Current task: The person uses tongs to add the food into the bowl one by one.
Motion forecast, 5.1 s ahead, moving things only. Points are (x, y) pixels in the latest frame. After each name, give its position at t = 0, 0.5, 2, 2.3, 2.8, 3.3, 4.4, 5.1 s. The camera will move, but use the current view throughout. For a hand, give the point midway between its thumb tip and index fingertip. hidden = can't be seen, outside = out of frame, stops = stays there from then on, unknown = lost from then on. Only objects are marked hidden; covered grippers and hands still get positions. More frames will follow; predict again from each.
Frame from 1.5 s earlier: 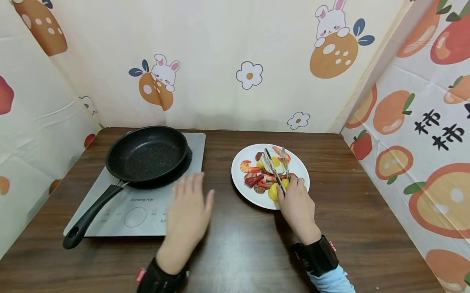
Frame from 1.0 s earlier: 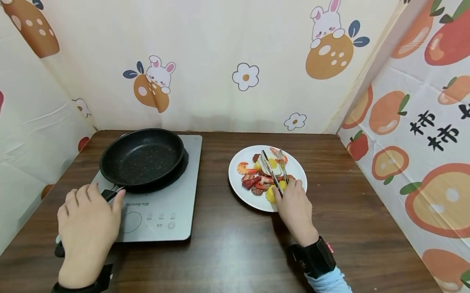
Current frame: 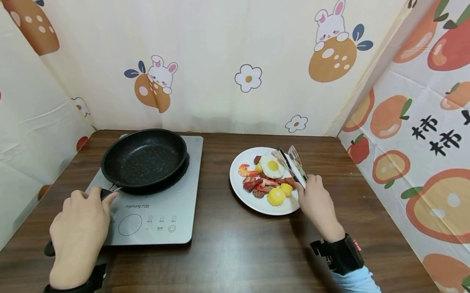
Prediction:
metal tongs: (295, 168) (297, 168) (284, 157) (283, 157) (272, 153) (271, 151) (208, 134) (157, 139)
orange shrimp: (280, 156) (283, 156) (266, 148) (265, 147) (254, 145) (252, 150) (186, 135) (140, 150)
left hand: (102, 200) (103, 197) (103, 194) (100, 185) (95, 182) stops
right hand: (304, 183) (308, 185) (297, 174) (294, 173) (286, 171) (282, 169) (219, 147) (170, 150)

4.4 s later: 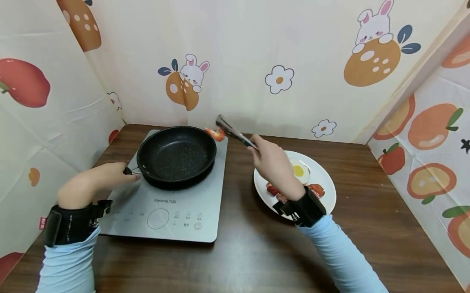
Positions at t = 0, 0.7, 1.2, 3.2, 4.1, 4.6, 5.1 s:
metal tongs: (238, 135) (188, 137) (188, 143) (239, 157) (310, 167) (318, 173) (317, 169)
orange shrimp: (215, 134) (170, 147) (174, 151) stops
right hand: (248, 149) (199, 148) (198, 151) (248, 169) (319, 175) (333, 183) (331, 177)

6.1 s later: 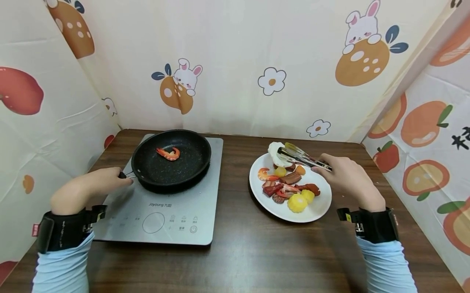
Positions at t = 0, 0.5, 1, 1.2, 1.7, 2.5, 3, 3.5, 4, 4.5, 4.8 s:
metal tongs: (305, 159) (297, 155) (266, 148) (250, 142) (207, 147) (180, 164) (179, 161) (179, 162) (179, 162) (184, 159) (194, 159)
fried egg: (279, 154) (269, 152) (240, 145) (224, 141) (185, 150) (162, 172) (162, 167) stops
right hand: (316, 169) (308, 164) (280, 158) (264, 153) (225, 155) (194, 168) (191, 165) (190, 165) (191, 165) (198, 165) (210, 166)

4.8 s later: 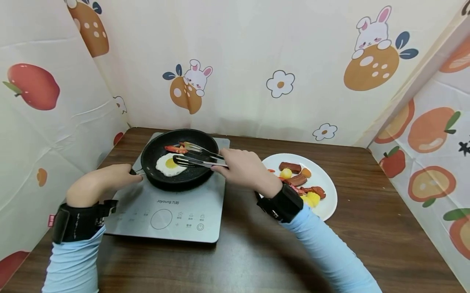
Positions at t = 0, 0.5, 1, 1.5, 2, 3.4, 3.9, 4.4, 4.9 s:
metal tongs: (203, 158) (245, 160) (297, 163) (319, 172) (322, 179) (321, 177) (318, 172) (295, 160) (266, 149)
small orange-brown food piece: (306, 173) (306, 173) (306, 173) (306, 173) (309, 173) (308, 171) (305, 164) (281, 152) (251, 141)
right hand: (218, 166) (260, 173) (310, 180) (332, 189) (335, 193) (334, 192) (331, 190) (310, 179) (279, 165)

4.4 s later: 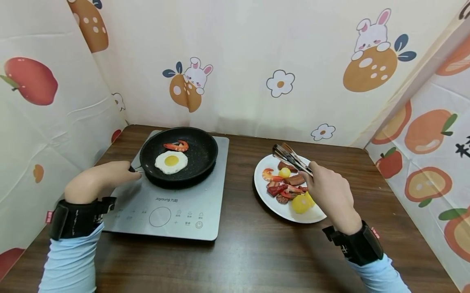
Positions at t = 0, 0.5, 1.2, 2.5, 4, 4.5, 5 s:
metal tongs: (294, 160) (266, 147) (213, 146) (199, 152) (207, 151) (233, 157) (260, 153)
small orange-brown food piece: (281, 151) (251, 139) (200, 142) (190, 149) stops
right hand: (309, 178) (279, 164) (226, 157) (211, 161) (222, 162) (245, 165) (270, 163)

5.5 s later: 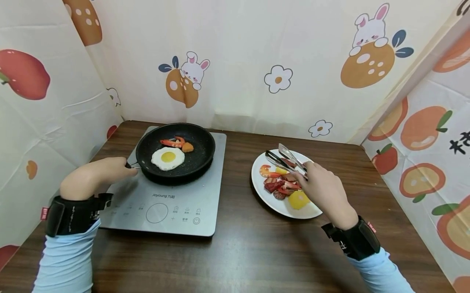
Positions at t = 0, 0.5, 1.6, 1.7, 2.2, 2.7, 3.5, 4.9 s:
metal tongs: (290, 163) (295, 173) (295, 173) (295, 173) (294, 169) (288, 159) (242, 142) (199, 153)
small yellow food ball: (281, 170) (283, 169) (283, 168) (283, 168) (281, 164) (274, 155) (225, 139) (189, 153)
right hand: (300, 175) (307, 186) (305, 188) (304, 188) (305, 186) (299, 176) (254, 155) (211, 164)

